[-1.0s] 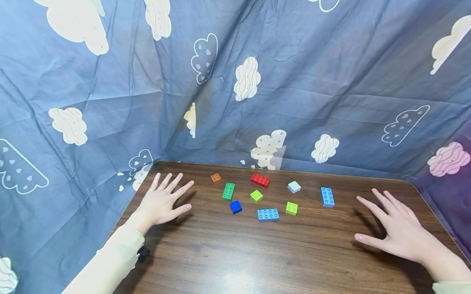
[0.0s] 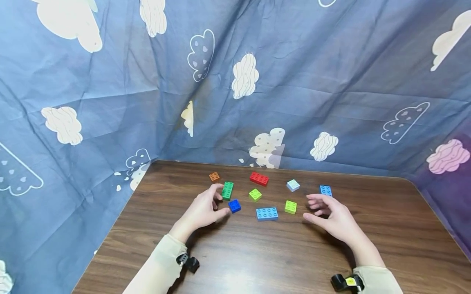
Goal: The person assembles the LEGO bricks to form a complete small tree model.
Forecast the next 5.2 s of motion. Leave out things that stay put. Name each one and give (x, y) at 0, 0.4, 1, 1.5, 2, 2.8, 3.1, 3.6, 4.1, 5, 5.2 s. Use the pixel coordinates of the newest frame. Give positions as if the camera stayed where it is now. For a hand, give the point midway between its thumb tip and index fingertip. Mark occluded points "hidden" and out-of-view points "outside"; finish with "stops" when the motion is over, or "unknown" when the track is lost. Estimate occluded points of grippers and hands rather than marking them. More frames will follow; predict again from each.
dark blue square brick: (235, 206) (235, 206) (245, 204) (258, 200) (264, 198) stops
lime green square brick: (291, 207) (291, 207) (291, 206) (286, 202) (282, 195) (274, 192) (273, 192) (269, 193) (268, 195) stops
lime green square brick: (255, 194) (255, 194) (255, 194) (261, 190) (264, 187) stops
left hand: (234, 197) (238, 203) (253, 204) (265, 200) (271, 197) stops
right hand: (314, 206) (308, 205) (300, 206) (293, 202) (289, 193) (280, 191) (280, 190) (276, 192) (275, 193) stops

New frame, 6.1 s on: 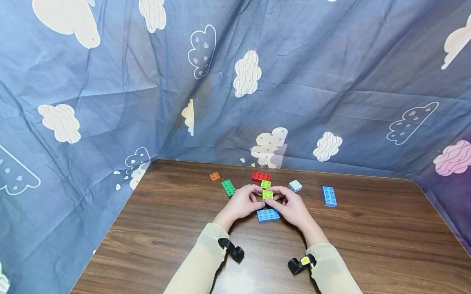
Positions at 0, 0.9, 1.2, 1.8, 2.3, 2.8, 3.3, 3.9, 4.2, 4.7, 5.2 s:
right hand: (276, 195) (276, 195) (275, 195) (275, 196) (275, 196) (275, 196) (275, 196) (275, 196) (276, 195) (293, 184) (302, 182)

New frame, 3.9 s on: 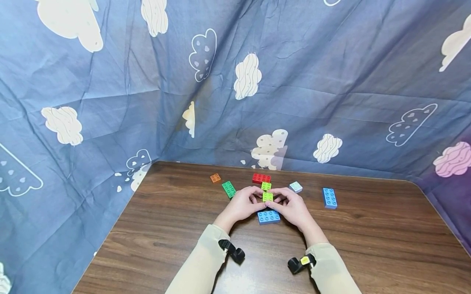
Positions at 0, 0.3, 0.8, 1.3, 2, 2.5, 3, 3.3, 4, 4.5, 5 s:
right hand: (275, 197) (277, 197) (294, 186) (303, 184) (303, 186) (301, 188) (301, 189) (301, 189) (304, 183) (303, 182) (298, 181)

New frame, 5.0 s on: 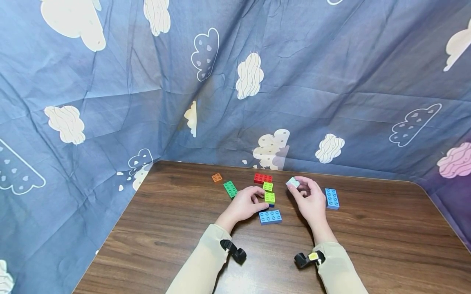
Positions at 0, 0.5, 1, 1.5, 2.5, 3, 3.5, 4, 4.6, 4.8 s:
pale blue square brick: (293, 183) (283, 187) (276, 192) (272, 195) stops
right hand: (300, 181) (289, 185) (282, 191) (278, 194) stops

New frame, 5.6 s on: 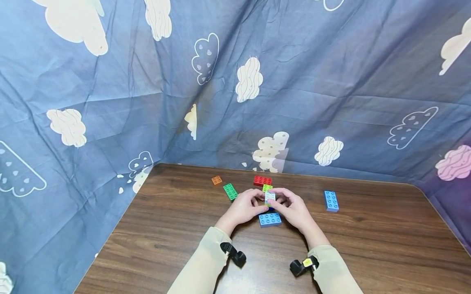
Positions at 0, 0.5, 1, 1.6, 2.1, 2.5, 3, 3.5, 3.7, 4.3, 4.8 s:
green rectangular brick: (230, 192) (230, 192) (230, 192) (232, 193) (231, 192) (231, 191) (232, 189) (232, 190) (232, 190) (234, 188) (244, 187)
left hand: (275, 202) (260, 191) (239, 180) (235, 181) (238, 185) (238, 187) (240, 190) (243, 190) (243, 190) (246, 186) (258, 185)

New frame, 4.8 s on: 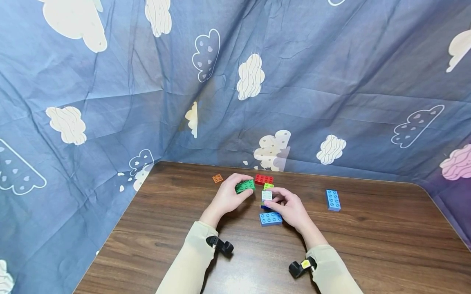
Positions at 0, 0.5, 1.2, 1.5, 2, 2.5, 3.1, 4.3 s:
green rectangular brick: (245, 186) (252, 190) (255, 192) stops
left hand: (259, 184) (267, 189) (269, 191) stops

